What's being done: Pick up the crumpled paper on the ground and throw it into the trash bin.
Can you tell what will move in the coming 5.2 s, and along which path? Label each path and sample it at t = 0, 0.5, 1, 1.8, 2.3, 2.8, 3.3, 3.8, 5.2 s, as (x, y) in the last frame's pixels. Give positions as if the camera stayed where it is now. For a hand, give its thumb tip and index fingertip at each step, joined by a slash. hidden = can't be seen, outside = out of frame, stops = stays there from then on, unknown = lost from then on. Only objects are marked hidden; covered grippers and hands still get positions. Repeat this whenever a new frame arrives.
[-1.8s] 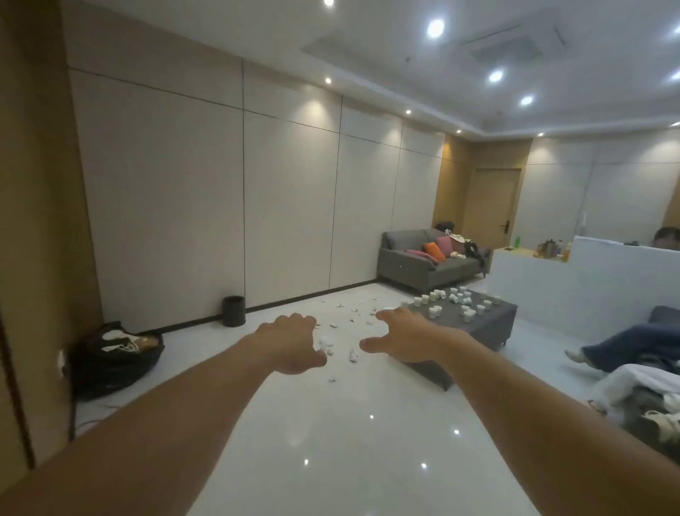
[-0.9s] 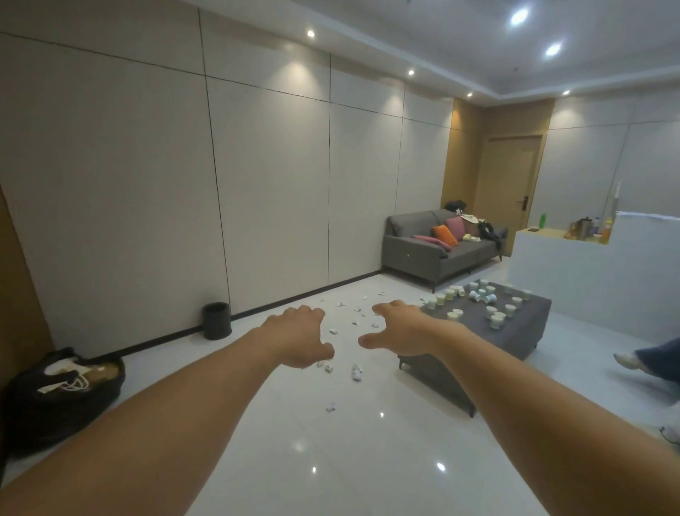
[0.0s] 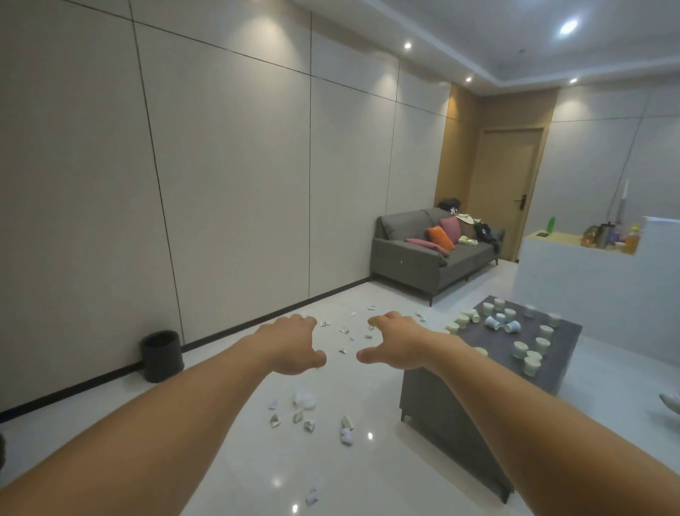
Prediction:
small crumpled white paper ball: (311, 498) (311, 498) (311, 498) (311, 498) (311, 498) (314, 478) (318, 447) (308, 441) (203, 301)
larger crumpled lilac-white paper ball: (346, 437) (346, 437) (346, 437) (346, 437) (346, 437) (346, 437) (346, 437) (336, 439) (220, 297)
left hand: (324, 352)/(313, 320) (340, 291)/(330, 275) (330, 282)/(324, 273) (329, 357)/(322, 356) (307, 446)/(303, 444) (314, 458)/(310, 460) (318, 438)/(320, 438) (309, 434)/(310, 433) (204, 299)/(202, 301)
right hand: (356, 352)/(370, 316) (354, 293)/(361, 275) (339, 284)/(344, 273) (332, 368)/(333, 365) (315, 470)/(312, 462) (312, 475)/(313, 471) (331, 440)/(336, 427) (333, 442)/(335, 433) (219, 301)/(214, 294)

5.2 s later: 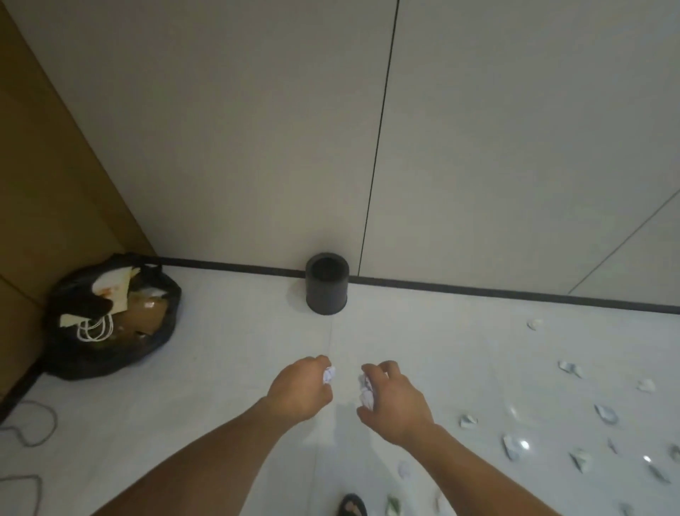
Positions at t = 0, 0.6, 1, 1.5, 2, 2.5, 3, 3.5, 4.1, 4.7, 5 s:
small crumpled white paper ball: (328, 375) (315, 250) (313, 207) (327, 218) (326, 264) hidden hidden hidden hidden hidden hidden
larger crumpled lilac-white paper ball: (367, 393) (346, 254) (340, 216) (343, 225) (335, 261) hidden hidden hidden hidden hidden hidden
left hand: (327, 378)/(327, 372) (317, 253)/(315, 250) (310, 213)/(313, 212) (327, 219)/(328, 219) (327, 262)/(325, 258) (329, 254)/(330, 246) (383, 277)/(393, 272) (416, 374)/(431, 371) (438, 441)/(449, 441) (400, 480)/(409, 477) (398, 476)/(405, 470)
right hand: (356, 406)/(363, 364) (339, 267)/(342, 245) (336, 220)/(340, 207) (338, 228)/(344, 220) (329, 263)/(339, 256) (334, 267)/(350, 262) (384, 292)/(405, 296) (410, 398)/(435, 413) (427, 475)/(452, 494) (396, 499)/(415, 504) (393, 497)/(401, 502)

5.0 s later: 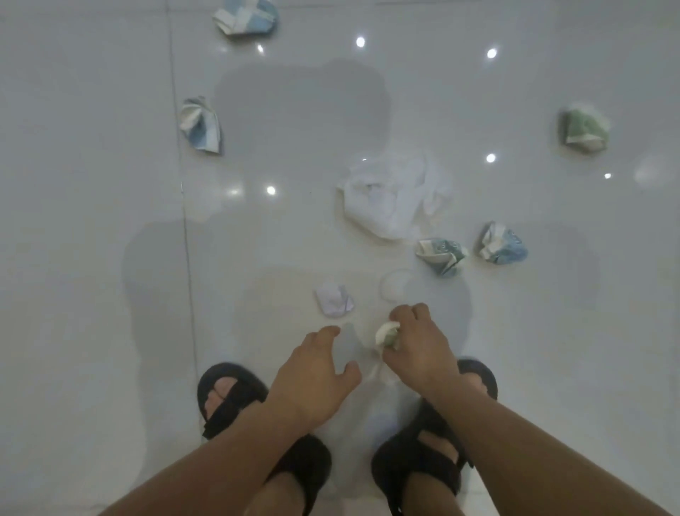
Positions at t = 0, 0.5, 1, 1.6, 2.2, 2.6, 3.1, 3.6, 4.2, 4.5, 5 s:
small crumpled green-white paper cup: (388, 335) (294, 335) (227, 348) hidden hidden hidden hidden hidden outside hidden hidden
small crumpled lilac paper: (334, 299) (334, 299) (334, 308) hidden hidden hidden hidden hidden outside hidden hidden
left hand: (357, 356)/(337, 320) (312, 345)/(297, 334) (254, 351)/(227, 314) unknown
right hand: (389, 342)/(392, 317) (323, 354)/(323, 279) (338, 314)/(322, 293) unknown

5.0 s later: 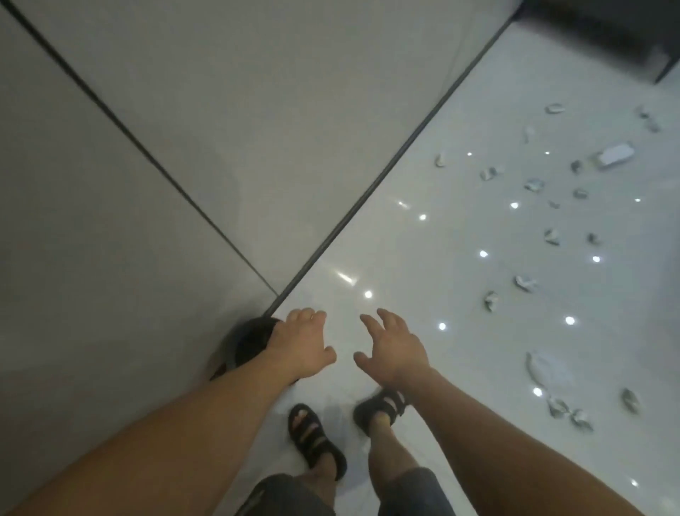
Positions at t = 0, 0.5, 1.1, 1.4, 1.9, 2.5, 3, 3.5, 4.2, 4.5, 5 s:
crumpled blue-white paper cup: (581, 420) (581, 420) (581, 420) (581, 420) (581, 420) (581, 420) (577, 419) (587, 414) (559, 401) (607, 370) outside
crumpled teal-patterned paper cup: (558, 407) (558, 407) (558, 407) (558, 407) (558, 407) (558, 407) (558, 407) (558, 407) (578, 409) (644, 389) outside
left hand: (333, 346)/(323, 310) (657, 420)/(624, 353) outside outside outside (660, 412)/(631, 389) (582, 425)/(564, 409) (597, 417)/(591, 413) (573, 403)/(555, 388) (622, 378)/(599, 356) outside
right hand: (355, 350)/(364, 310) (663, 456)/(679, 407) outside outside outside (659, 428)/(648, 400) (586, 429)/(578, 410) (589, 431)/(584, 402) (578, 416)/(573, 398) (643, 397)/(634, 373) outside

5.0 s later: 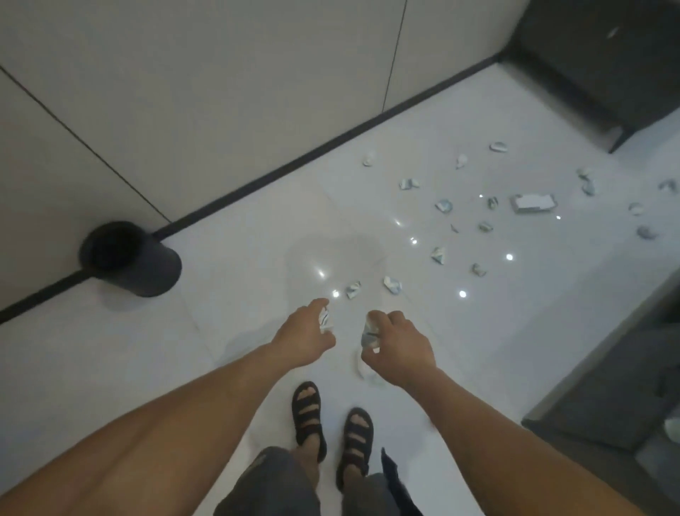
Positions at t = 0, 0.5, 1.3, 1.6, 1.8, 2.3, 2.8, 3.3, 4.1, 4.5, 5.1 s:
crumpled blue-white paper cup: (323, 319) (177, 335) outside outside outside (13, 206) (86, 232) hidden hidden hidden hidden
crumpled teal-patterned paper cup: (371, 334) (254, 326) outside outside outside (51, 210) (104, 241) hidden hidden hidden hidden
left hand: (333, 336)/(326, 299) (196, 353)/(175, 301) outside outside outside (17, 211)/(24, 201) (76, 235)/(80, 231) (79, 213)/(90, 198) (198, 301)/(241, 272) (327, 350)/(364, 323) (499, 374)/(508, 343)
right hand: (366, 346)/(370, 318) (244, 350)/(238, 299) outside outside outside (37, 218)/(53, 198) (85, 252)/(109, 235) (89, 228)/(121, 211) (202, 322)/(257, 316) (324, 390)/(383, 389) (492, 432)/(532, 419)

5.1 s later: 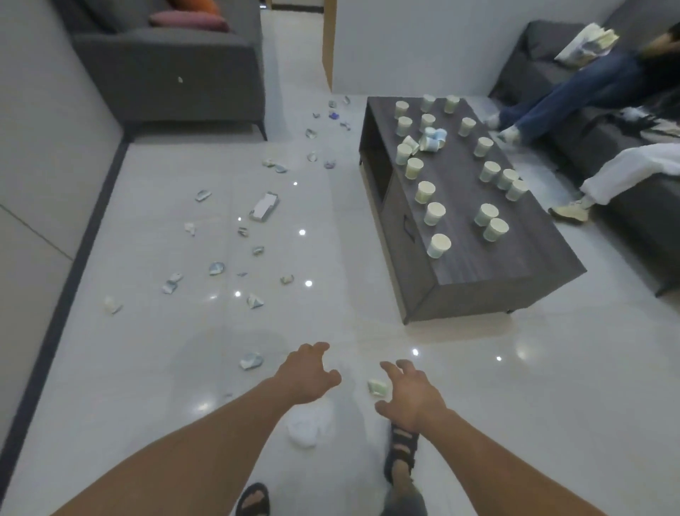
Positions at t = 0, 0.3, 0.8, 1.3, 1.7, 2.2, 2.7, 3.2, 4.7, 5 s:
flattened green paper cup: (377, 388) (377, 388) (377, 388) (373, 390) (332, 407) (287, 453) (281, 445) (254, 444) hidden hidden
thin crumpled white tissue: (308, 426) (308, 426) (308, 426) (308, 426) (308, 426) (308, 426) (306, 428) hidden outside hidden
left hand: (338, 372)/(325, 342) (371, 350)/(351, 336) (359, 375)/(347, 367) (356, 403)/(346, 396) (334, 406)/(332, 404) (286, 453)/(276, 448) (280, 445)/(264, 439) (256, 448)/(235, 432) unknown
right hand: (377, 402)/(382, 360) (405, 366)/(397, 338) (384, 388)/(377, 369) (378, 398)/(371, 381) (333, 421)/(325, 393) (299, 452)/(293, 418) (309, 419)/(300, 423) (282, 419)/(291, 393) outside unknown

